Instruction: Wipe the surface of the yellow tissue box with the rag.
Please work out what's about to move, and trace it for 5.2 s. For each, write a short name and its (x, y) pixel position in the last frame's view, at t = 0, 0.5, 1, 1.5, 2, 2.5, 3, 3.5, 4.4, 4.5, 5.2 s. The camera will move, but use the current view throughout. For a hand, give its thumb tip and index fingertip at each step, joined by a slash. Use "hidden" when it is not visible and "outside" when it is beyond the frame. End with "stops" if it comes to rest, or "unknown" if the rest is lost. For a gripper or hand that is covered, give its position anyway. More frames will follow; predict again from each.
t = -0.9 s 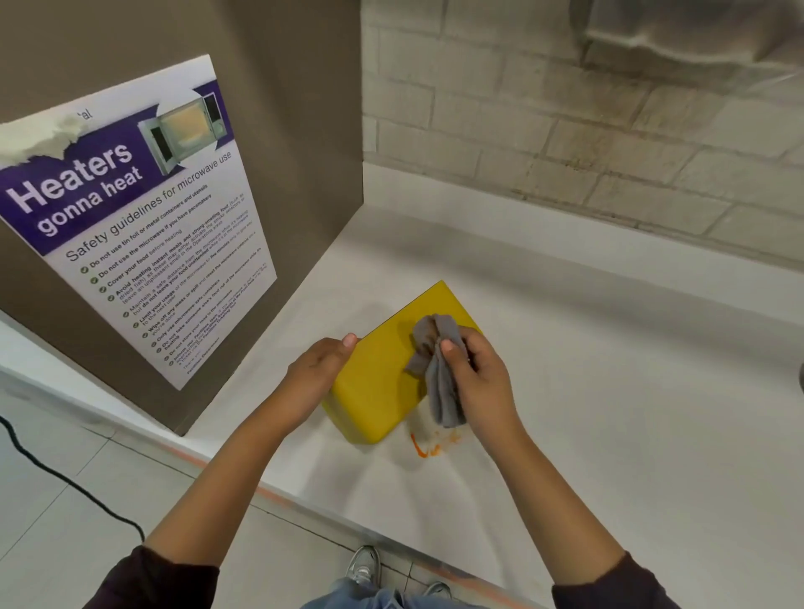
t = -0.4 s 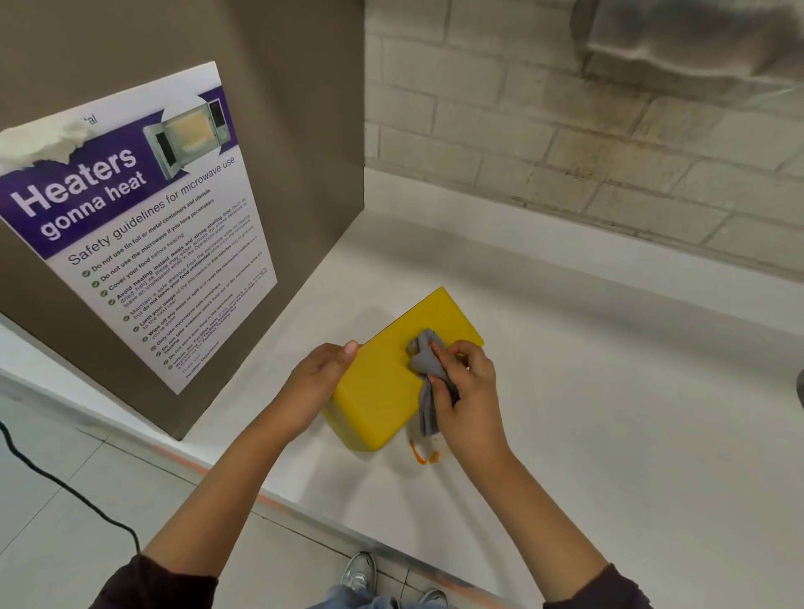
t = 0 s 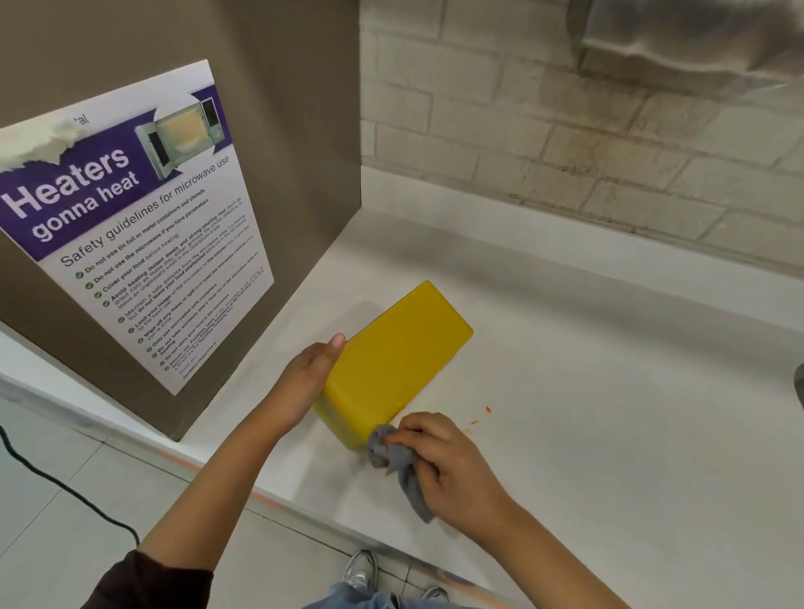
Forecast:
yellow tissue box: (392, 364) (393, 366) (397, 366) (388, 363) (368, 373) (363, 379) (355, 378) (353, 382) (365, 372) (367, 369) (360, 368)
gray rag: (400, 462) (460, 340) (436, 465) (461, 428) (429, 479) (422, 347) (419, 336) (357, 335) (340, 351) (347, 382) (404, 356)
left hand: (337, 333)/(353, 347) (347, 339)/(354, 352) (348, 338)/(358, 349) (331, 390)/(355, 340) (346, 324)/(346, 335) (311, 346)/(336, 346) (304, 345)/(330, 345) (318, 348)/(331, 348) (311, 343)/(332, 347) stops
right hand: (417, 451)/(386, 434) (477, 337)/(461, 327) (451, 449)/(421, 433) (480, 403)/(452, 371) (437, 456)/(426, 438) (423, 327)/(440, 310) (406, 353)/(414, 316) (377, 352)/(353, 322) (361, 362)/(337, 338) (373, 390)/(343, 369) (422, 359)/(394, 348)

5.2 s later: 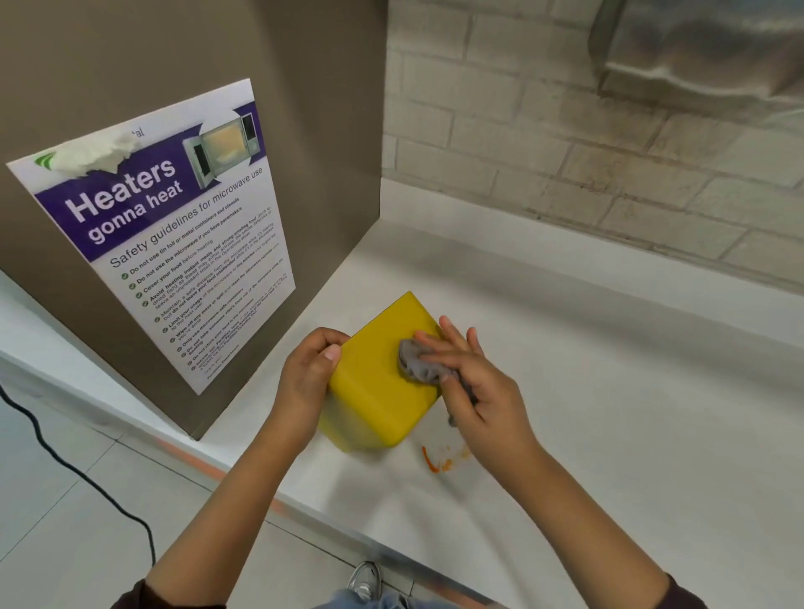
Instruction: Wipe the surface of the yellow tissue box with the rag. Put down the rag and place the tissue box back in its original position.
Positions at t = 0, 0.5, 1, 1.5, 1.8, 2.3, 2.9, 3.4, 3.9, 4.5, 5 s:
yellow tissue box: (382, 374) (381, 367) (360, 410) (359, 408) (363, 401) (360, 392) (341, 376) (369, 384) (369, 384) (369, 384) (344, 379)
gray rag: (425, 364) (394, 470) (445, 389) (363, 435) (406, 454) (446, 423) (499, 418) (751, 582) outside outside hidden
left hand: (335, 351)/(352, 349) (329, 349)/(347, 345) (290, 428)/(333, 373) (334, 385)/(341, 405) (319, 399)/(329, 424) (401, 468)/(360, 402) (377, 440)/(346, 370) (568, 484)/(580, 462) (721, 564)/(736, 542) (490, 421)/(497, 395) (377, 456)/(335, 410)
right hand: (442, 367)/(416, 356) (418, 447)/(392, 445) (453, 357)/(434, 349) (360, 408)/(343, 394) (403, 427)/(390, 426) (455, 403)/(431, 386) (509, 396)/(492, 388) (715, 546)/(697, 540) outside (558, 415)/(549, 387) (371, 430)/(369, 356)

